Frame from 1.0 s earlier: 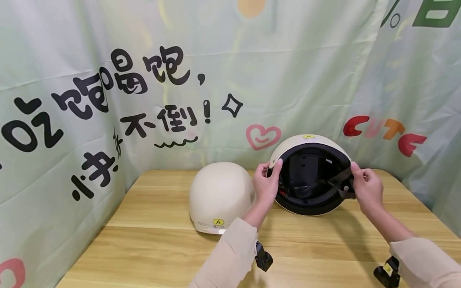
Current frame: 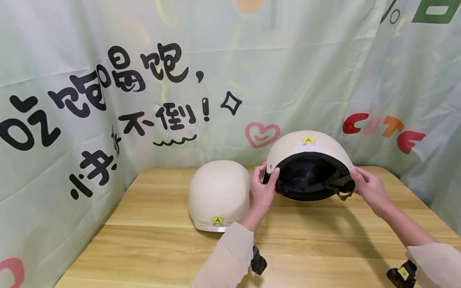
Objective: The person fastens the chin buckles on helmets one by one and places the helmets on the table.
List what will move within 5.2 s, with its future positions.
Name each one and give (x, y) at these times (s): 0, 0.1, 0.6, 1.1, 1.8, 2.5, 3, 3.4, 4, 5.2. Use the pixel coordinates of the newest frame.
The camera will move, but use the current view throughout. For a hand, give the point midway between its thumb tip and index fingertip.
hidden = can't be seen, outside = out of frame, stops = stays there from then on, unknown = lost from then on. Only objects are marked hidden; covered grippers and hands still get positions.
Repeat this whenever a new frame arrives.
cream helmet with chin strap: (310, 166) (310, 165) (309, 166) (310, 166) (308, 166) (311, 179) (309, 194) (309, 200) (309, 203) (311, 205)
left hand: (278, 166) (278, 166) (274, 165) (273, 167) (274, 172) (277, 184) (276, 202) (277, 206) (279, 211) (282, 211)
right hand: (356, 168) (354, 169) (355, 174) (356, 175) (349, 178) (352, 193) (348, 209) (347, 216) (345, 221) (346, 224)

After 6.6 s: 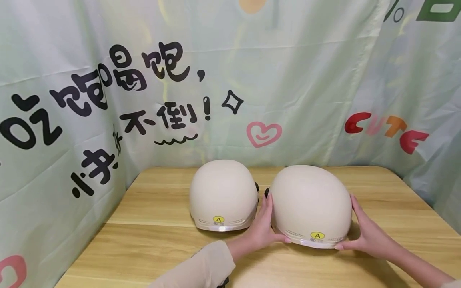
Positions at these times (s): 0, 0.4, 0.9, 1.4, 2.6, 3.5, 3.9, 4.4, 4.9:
cream helmet with chin strap: (310, 206) (310, 206) (310, 204) (312, 199) (317, 196) stops
left hand: (285, 217) (288, 220) (289, 217) (292, 212) (300, 211) (268, 200) (241, 200) (212, 198) (200, 210)
right hand: (348, 220) (344, 221) (341, 219) (346, 212) (354, 208) (326, 201) (307, 207) (280, 215) (265, 212)

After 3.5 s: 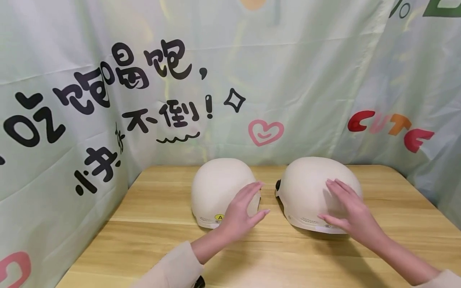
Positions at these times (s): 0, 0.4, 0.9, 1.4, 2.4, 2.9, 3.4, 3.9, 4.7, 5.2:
cream helmet with chin strap: (225, 193) (225, 193) (225, 193) (225, 193) (225, 193) (225, 193) (227, 187) (227, 179) (221, 172) (220, 172)
left hand: (270, 199) (243, 199) (214, 197) (202, 208) (200, 207) (201, 208) (201, 200) (200, 189) (191, 173) (193, 173)
right hand: (329, 200) (309, 205) (282, 214) (267, 211) (256, 208) (257, 206) (257, 201) (260, 193) (257, 183) (258, 179)

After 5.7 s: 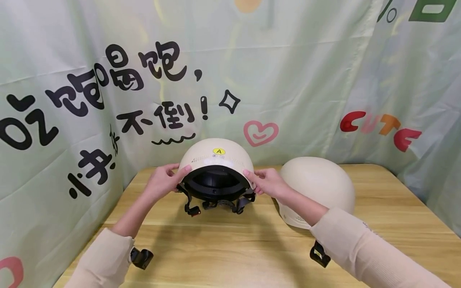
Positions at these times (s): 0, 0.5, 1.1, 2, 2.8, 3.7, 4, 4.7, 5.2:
cream helmet with chin strap: (216, 170) (212, 170) (216, 171) (217, 180) (221, 188) (218, 192) (218, 192) stops
left hand: (188, 167) (181, 170) (186, 169) (188, 169) (189, 169) (191, 171) (207, 183) (217, 197) (213, 198)
right hand: (251, 176) (250, 183) (249, 186) (248, 182) (250, 184) (254, 179) (253, 180) (256, 173) (252, 172)

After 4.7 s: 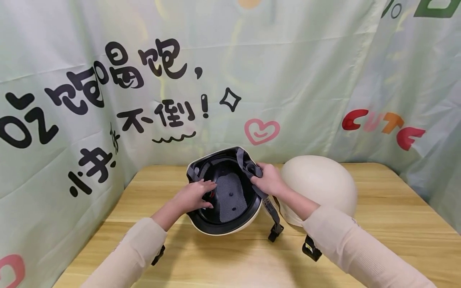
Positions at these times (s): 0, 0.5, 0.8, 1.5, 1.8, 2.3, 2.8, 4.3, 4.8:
left hand: (217, 196) (214, 197) (211, 199) (211, 205) (213, 207) (220, 197) (221, 187) stops
right hand: (257, 172) (252, 171) (250, 168) (248, 168) (250, 167) (258, 170) (263, 178) (282, 218) (281, 239)

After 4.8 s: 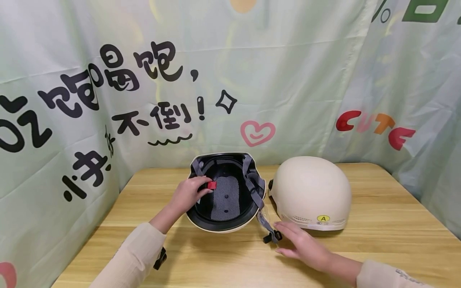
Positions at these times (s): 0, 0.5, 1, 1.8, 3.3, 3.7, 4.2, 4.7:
right hand: (278, 239) (277, 241) (282, 246) (288, 224) (239, 183) (233, 181) (233, 176) (231, 178)

